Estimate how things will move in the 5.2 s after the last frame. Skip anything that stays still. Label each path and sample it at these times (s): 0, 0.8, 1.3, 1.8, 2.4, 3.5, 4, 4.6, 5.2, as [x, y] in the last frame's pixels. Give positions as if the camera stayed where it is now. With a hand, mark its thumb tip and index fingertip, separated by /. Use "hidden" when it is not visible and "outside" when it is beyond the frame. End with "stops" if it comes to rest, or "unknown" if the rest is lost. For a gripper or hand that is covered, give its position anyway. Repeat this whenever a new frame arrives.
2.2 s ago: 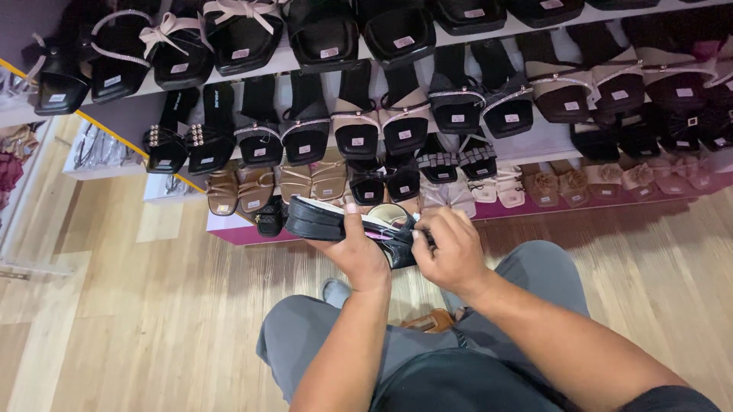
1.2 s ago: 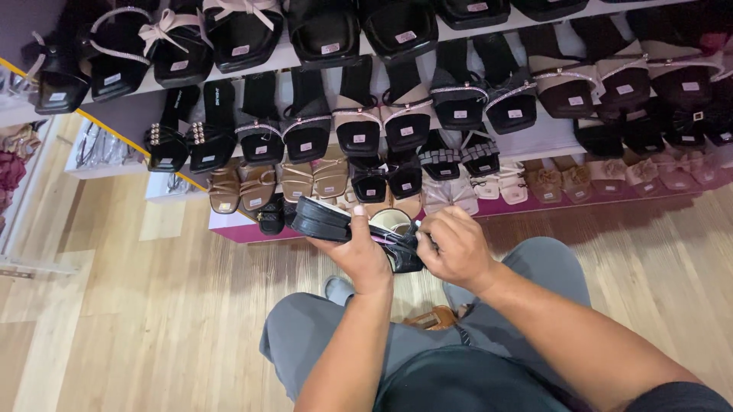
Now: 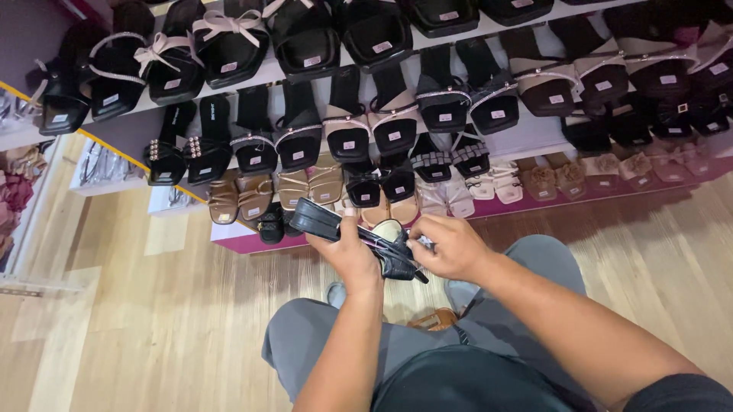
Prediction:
pair of black low-heeled sandals with cream insoles: [362, 237] [358, 240] [358, 239] [353, 232] [352, 232] [348, 231] stops
left hand: [348, 213]/[317, 217] [344, 212]/[312, 214] [343, 216]/[318, 220] [329, 208]/[335, 205] [330, 208]/[334, 202] [338, 202]/[310, 208] [337, 205]/[304, 209] [325, 206]/[307, 210] [325, 215]/[308, 216]

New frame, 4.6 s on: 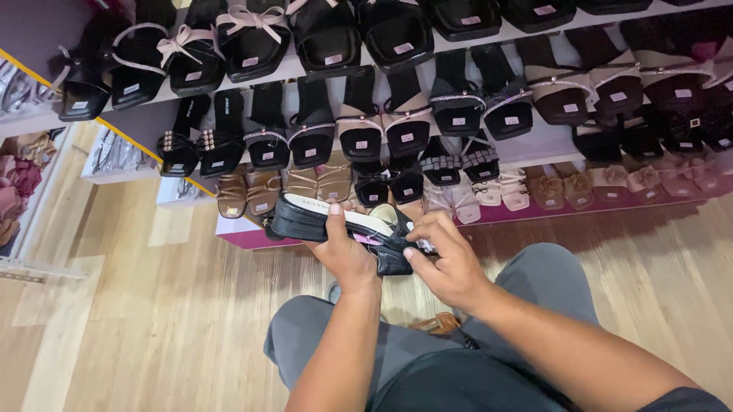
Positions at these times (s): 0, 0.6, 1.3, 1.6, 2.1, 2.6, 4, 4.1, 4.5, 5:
left hand: [335, 203]/[317, 207] [336, 212]/[319, 212] [333, 213]/[319, 215] [330, 209]/[319, 210] [333, 212]/[316, 214] [325, 210]/[336, 204] [333, 206]/[342, 208] [334, 206]/[341, 207] [337, 204]/[331, 208] [340, 204]/[314, 210]

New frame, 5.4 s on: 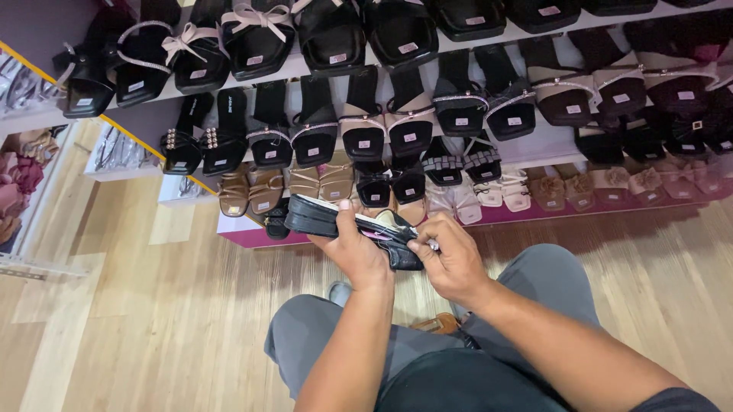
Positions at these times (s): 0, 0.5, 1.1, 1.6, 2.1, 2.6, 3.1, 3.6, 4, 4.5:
pair of black low-heeled sandals with cream insoles: [362, 229] [365, 230] [370, 232] [374, 232] [377, 233] [377, 230] [368, 226] stops
left hand: [345, 204]/[311, 210] [358, 200]/[318, 203] [369, 203]/[324, 202] [372, 200]/[323, 200] [372, 200]/[328, 200] [372, 200]/[323, 202] [384, 200]/[329, 201] [389, 199]/[332, 199] stops
right hand: [414, 239]/[421, 243] [412, 245]/[411, 243] [418, 249]/[422, 250] [420, 252]/[420, 248] [422, 252]/[428, 254] [427, 247]/[428, 242] [427, 240]/[424, 237] stops

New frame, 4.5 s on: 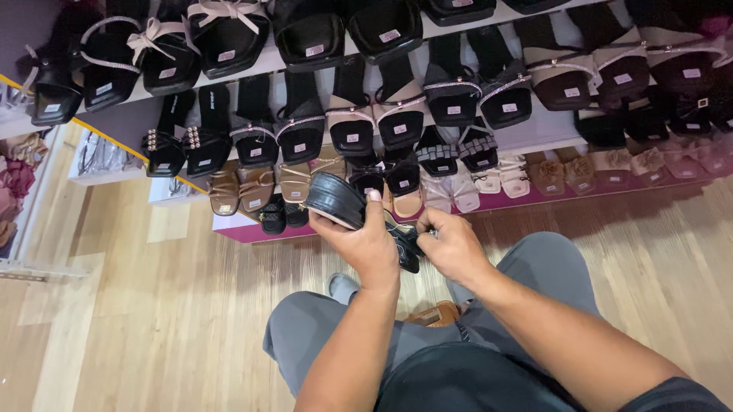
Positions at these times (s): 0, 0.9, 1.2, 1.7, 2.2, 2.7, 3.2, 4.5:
left hand: [379, 195]/[321, 194] [375, 190]/[318, 192] [377, 190]/[318, 191] [373, 191]/[319, 192] [366, 190]/[314, 193] [381, 195]/[317, 195] [375, 194]/[314, 193] [364, 201]/[315, 199]

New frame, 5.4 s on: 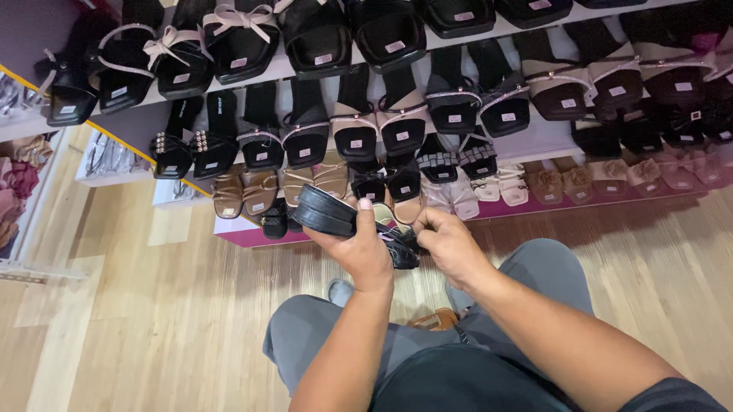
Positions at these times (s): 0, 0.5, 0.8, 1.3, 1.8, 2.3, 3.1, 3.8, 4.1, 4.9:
pair of black low-heeled sandals with cream insoles: [356, 224] [356, 225] [357, 226] [359, 227] [359, 227] [358, 227] [357, 220] [383, 208] [400, 203] [410, 226]
small crumpled white cloth: hidden hidden hidden hidden hidden hidden [430, 220] [450, 199] [459, 185] [444, 181]
left hand: [370, 204]/[329, 207] [371, 203]/[328, 204] [372, 205]/[325, 205] [372, 207]/[324, 207] [371, 208]/[332, 209] [370, 207]/[327, 209] [334, 195]/[314, 202] [346, 195]/[365, 210] [417, 251]/[396, 239] [433, 261]/[418, 232]
right hand: [418, 240]/[412, 239] [420, 236]/[415, 235] [421, 238]/[416, 235] [421, 241]/[417, 237] [421, 241]/[420, 239] [421, 242]/[419, 238] [427, 223]/[417, 212] [437, 209]/[435, 195] [451, 196]/[445, 184] [435, 187]/[442, 195]

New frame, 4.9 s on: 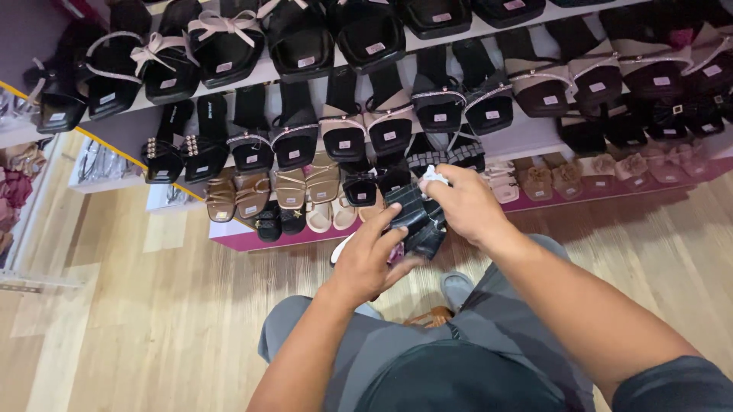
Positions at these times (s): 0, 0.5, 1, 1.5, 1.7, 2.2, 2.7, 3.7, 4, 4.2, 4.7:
pair of black low-heeled sandals with cream insoles: [400, 223] [400, 230] [404, 244] [405, 244] [407, 246] [413, 253] [398, 248] [382, 244] [382, 249] [372, 238] [371, 230]
small crumpled white cloth: [432, 179] [428, 178] [425, 187] [425, 188] [426, 189] [425, 187] [405, 185] [370, 170] [360, 175] [354, 152] [408, 197]
left hand: [422, 257]/[406, 228] [413, 247]/[402, 228] [416, 259]/[404, 240] [417, 260]/[401, 242] [417, 260]/[406, 243] [422, 269]/[405, 250] [412, 260]/[388, 222] [350, 223]/[365, 210] [346, 224]/[372, 201] [356, 210]/[364, 196] [349, 209]/[358, 202]
right hand: [423, 185]/[430, 192] [416, 182]/[428, 196] [415, 193]/[427, 205] [416, 194]/[426, 207] [416, 197]/[428, 210] [416, 193]/[429, 208] [399, 185]/[411, 199] [365, 172]/[379, 185] [358, 177]/[375, 188] [360, 148]/[365, 163] [383, 216]/[371, 202]

